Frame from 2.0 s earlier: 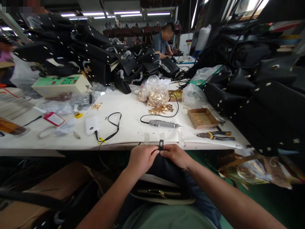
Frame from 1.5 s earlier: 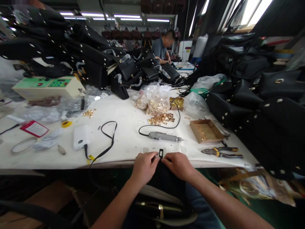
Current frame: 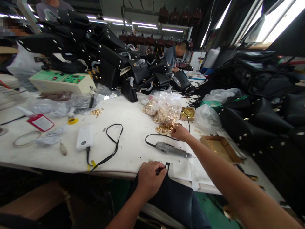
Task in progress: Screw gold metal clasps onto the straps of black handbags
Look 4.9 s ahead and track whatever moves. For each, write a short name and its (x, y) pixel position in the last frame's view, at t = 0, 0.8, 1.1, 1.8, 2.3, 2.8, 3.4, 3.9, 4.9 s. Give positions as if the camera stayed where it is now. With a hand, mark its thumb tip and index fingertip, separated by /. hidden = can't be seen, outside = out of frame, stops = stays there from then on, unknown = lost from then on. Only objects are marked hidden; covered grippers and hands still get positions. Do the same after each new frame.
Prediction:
black handbag: (168, 205) (171, 221) (172, 222) (171, 220) (170, 223) (169, 223) (169, 223) (170, 221) (170, 218)
gold clasp frame: hidden (173, 164) (174, 162) (169, 170) (168, 169) (166, 170) (167, 171) (169, 169) (169, 168)
left hand: (164, 169)/(164, 171) (165, 174)/(165, 176) (165, 175)/(165, 175) (165, 174)/(167, 173) (165, 175)/(167, 169) (164, 173)/(165, 170) (165, 174)/(166, 172) (167, 172)/(168, 169) (168, 168)/(170, 168)
right hand: (173, 135)/(172, 134) (177, 167)/(174, 168) (177, 164)/(174, 161) (173, 171)/(172, 164) (171, 170)/(170, 165) (168, 174)/(166, 167) (169, 173)/(168, 161) (171, 170)/(170, 174) (171, 176)/(170, 172)

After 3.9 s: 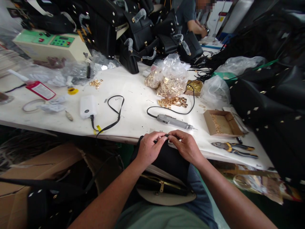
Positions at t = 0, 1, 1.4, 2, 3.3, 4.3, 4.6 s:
black handbag: (165, 172) (165, 170) (165, 170) (165, 172) (165, 173) (168, 177) (162, 178)
left hand: (165, 138)/(167, 135) (166, 135)/(168, 135) (163, 140)/(169, 134) (162, 141)/(167, 137) (164, 141)/(167, 139) (167, 138)/(166, 143) (167, 149)/(169, 145)
right hand: (169, 136)/(168, 139) (169, 141)/(168, 138) (169, 141)/(168, 135) (170, 143)/(167, 136) (170, 143)/(165, 135) (170, 138)/(168, 139) (168, 138)/(167, 142)

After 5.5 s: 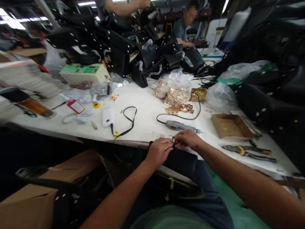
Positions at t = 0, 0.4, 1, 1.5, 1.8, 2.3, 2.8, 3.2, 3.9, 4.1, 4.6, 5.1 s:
black handbag: (174, 170) (176, 172) (176, 170) (177, 167) (176, 168) (177, 167) (176, 167) (176, 163) (177, 164) (177, 164) (180, 156) (181, 157)
right hand: (175, 139)/(175, 140) (176, 139)/(175, 139) (177, 139)/(175, 140) (176, 139)/(175, 139) (177, 139)/(177, 140) (177, 139)/(176, 137) (178, 143)/(175, 138) (178, 143)/(175, 137) (175, 140)/(175, 136) (175, 139)/(174, 136) (190, 118)/(189, 119) (203, 111)/(205, 108)

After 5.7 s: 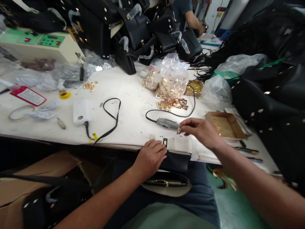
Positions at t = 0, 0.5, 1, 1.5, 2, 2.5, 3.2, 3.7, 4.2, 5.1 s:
gold clasp cover plate: (179, 130) (165, 143) stops
right hand: (182, 126)/(180, 125) (168, 140)/(166, 140) stops

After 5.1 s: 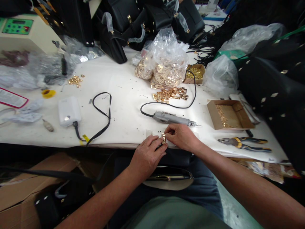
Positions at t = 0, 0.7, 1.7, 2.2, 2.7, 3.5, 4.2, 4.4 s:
black handbag: (170, 169) (170, 169) (177, 160) (170, 168) (171, 168) (173, 167) hidden hidden
grey electric screwdriver: (173, 119) (173, 119) (173, 119) (173, 119) (173, 119) (237, 84) (222, 78) (217, 86)
right hand: (167, 135)/(166, 136) (167, 137)/(166, 137) (164, 140)/(163, 131) (175, 127)/(175, 117) (180, 125)/(181, 114) (221, 81)/(220, 87) (203, 78)/(202, 82) (201, 79)/(198, 92)

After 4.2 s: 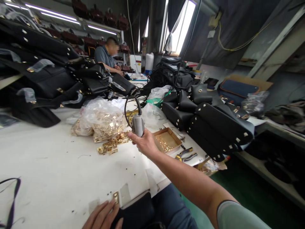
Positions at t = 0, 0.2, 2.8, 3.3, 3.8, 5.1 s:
grey electric screwdriver: (139, 130) (134, 139) (128, 167) (127, 159) (126, 161) (115, 169)
right hand: (127, 133)/(133, 132) (123, 137)/(129, 142) (115, 164)/(118, 169) (113, 157)/(117, 160) (112, 159)/(117, 163) (97, 182)/(108, 175)

